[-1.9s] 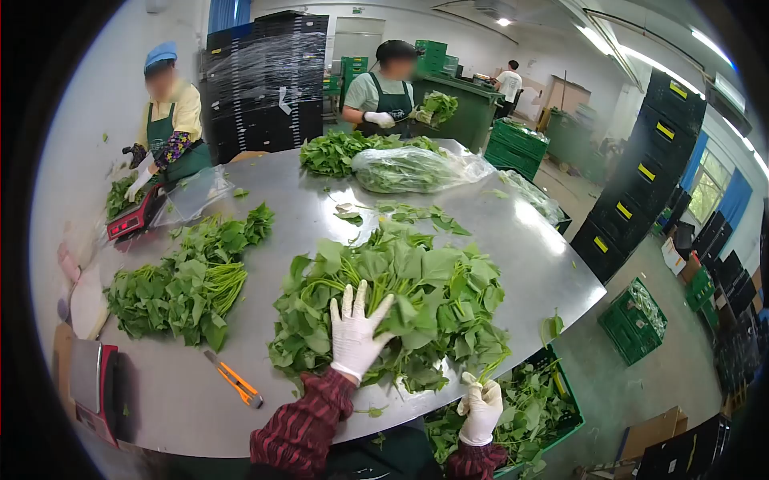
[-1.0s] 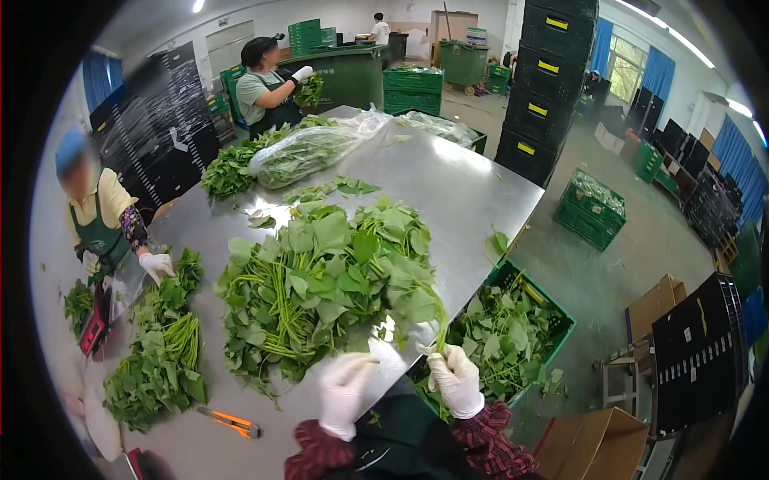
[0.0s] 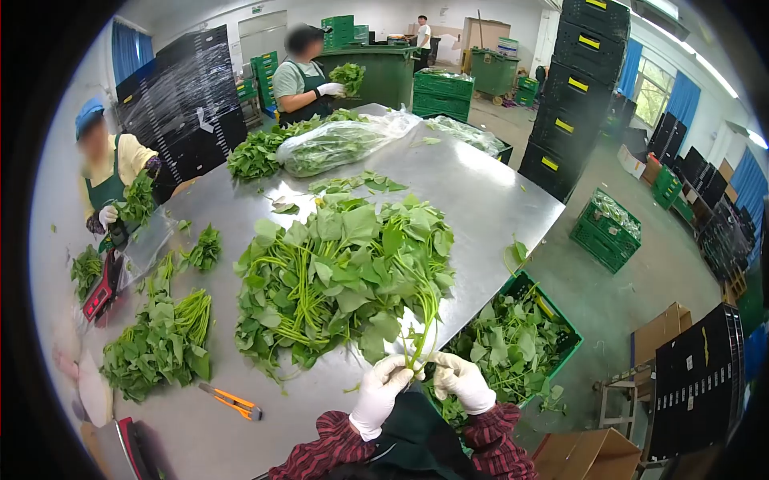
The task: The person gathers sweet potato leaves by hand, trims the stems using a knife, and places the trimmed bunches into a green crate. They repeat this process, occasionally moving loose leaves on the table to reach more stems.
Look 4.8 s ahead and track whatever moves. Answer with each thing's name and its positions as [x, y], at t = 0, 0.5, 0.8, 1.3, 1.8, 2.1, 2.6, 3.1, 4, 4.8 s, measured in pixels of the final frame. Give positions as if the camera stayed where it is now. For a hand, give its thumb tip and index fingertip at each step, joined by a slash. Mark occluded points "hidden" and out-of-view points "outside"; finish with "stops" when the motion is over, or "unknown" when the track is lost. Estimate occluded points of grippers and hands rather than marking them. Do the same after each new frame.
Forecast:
bunch of sweet potato leaves: [421, 340] [439, 346] [442, 362] [440, 368] [414, 353] [380, 324] [373, 355] [286, 348] [193, 363] [323, 334]
left hand: [411, 370]/[417, 364] [418, 385]/[429, 374] [423, 383]/[427, 385] [414, 387]/[421, 378] [394, 362]/[403, 366] [359, 338]/[370, 343] [386, 382]/[398, 380] [303, 375]/[312, 381] [213, 379]/[217, 372] [330, 366]/[331, 362]
right hand: [437, 372]/[425, 359] [434, 366]/[428, 375] [427, 370]/[425, 375] [412, 395]/[416, 406] [417, 425]/[411, 415] [487, 368]/[509, 361] [513, 280]/[511, 290] [457, 325]/[460, 336] [335, 268]/[327, 292] [331, 377]/[340, 390]

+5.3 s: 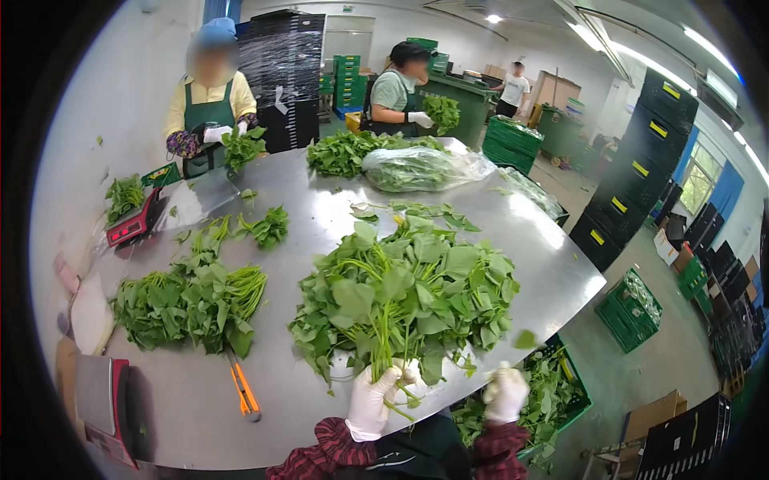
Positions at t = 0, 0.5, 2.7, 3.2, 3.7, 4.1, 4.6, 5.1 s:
bunch of sweet potato leaves: [380, 326] [427, 346] hidden [471, 411] [474, 406] [462, 394] [351, 377] [313, 311]
left hand: [396, 371]/[400, 367] [419, 386]/[423, 386] unknown
right hand: [497, 366]/[493, 382] [433, 374]/[427, 388] unknown

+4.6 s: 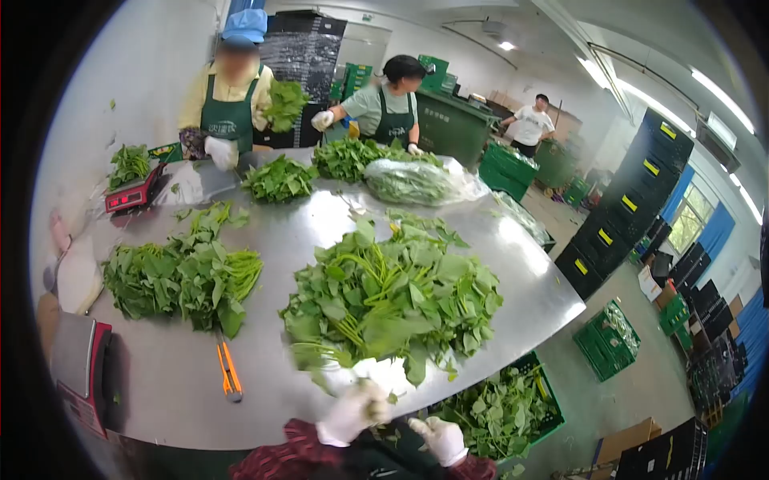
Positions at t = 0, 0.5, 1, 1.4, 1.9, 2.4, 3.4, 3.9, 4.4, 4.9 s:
bunch of sweet potato leaves: [342, 360] [315, 293] [347, 293] [252, 292] [353, 314] [378, 340] [292, 321] [327, 321] [376, 328] [374, 333]
left hand: [369, 383]/[374, 401] [333, 322]/[342, 319] [362, 325]/[363, 323] [281, 320]/[288, 322] [387, 348]/[394, 342] [399, 380]/[393, 383] [319, 334]/[329, 339] [359, 354]/[364, 352] [391, 372]/[390, 370] [387, 370]/[385, 368]
right hand: [412, 424]/[420, 431] [373, 307]/[373, 320] [390, 322]/[395, 321] [436, 300]/[441, 310] [410, 352]/[406, 355] [399, 371]/[403, 368] [400, 384]/[405, 384] [394, 346]/[405, 358] [386, 379]/[400, 383] [415, 368]/[413, 372]

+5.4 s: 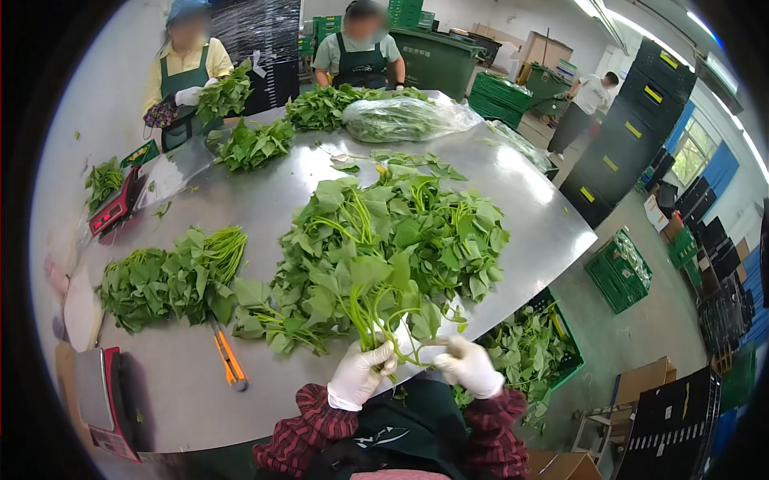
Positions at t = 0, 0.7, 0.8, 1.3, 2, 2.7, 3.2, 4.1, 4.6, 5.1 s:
bunch of sweet potato leaves: [370, 300] [368, 300] [371, 301] [380, 299] [263, 330] [330, 300] [409, 302] [335, 294] [340, 296] [370, 306]
left hand: [388, 345]/[390, 340] [386, 342]/[386, 341] [390, 346]/[391, 347] [398, 344]/[407, 351] [299, 362]/[315, 361] [372, 346]/[371, 341] [415, 351]/[418, 357] [355, 332]/[366, 338] [359, 346]/[374, 352] [379, 354]/[390, 363]
right hand: [431, 358]/[430, 347] [439, 362]/[442, 354] [405, 361]/[409, 352] [446, 349]/[453, 343] [359, 394]/[360, 389] [391, 364]/[403, 364] [414, 342]/[418, 350] [473, 352]/[470, 354] [367, 346]/[380, 333] [387, 355]/[402, 349]

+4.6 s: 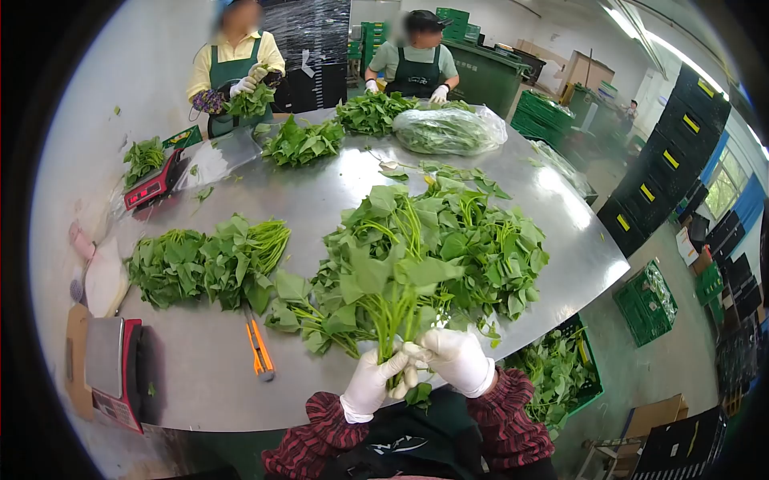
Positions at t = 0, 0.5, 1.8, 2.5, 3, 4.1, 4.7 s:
bunch of sweet potato leaves: [390, 300] [417, 312] [391, 308] [338, 274] [349, 273] [316, 286] [253, 280]
left hand: [404, 350]/[416, 357] [420, 360]/[429, 370] [397, 355]/[395, 346] [363, 312]/[369, 317] [370, 316]/[373, 318] [355, 336]/[361, 332] [291, 328]/[296, 323]
right hand: [410, 351]/[424, 340] [427, 362]/[443, 357] [568, 333]/[554, 336] [420, 263]/[435, 261] [431, 248]/[435, 255] [542, 325]/[542, 327] [417, 267]/[428, 272]

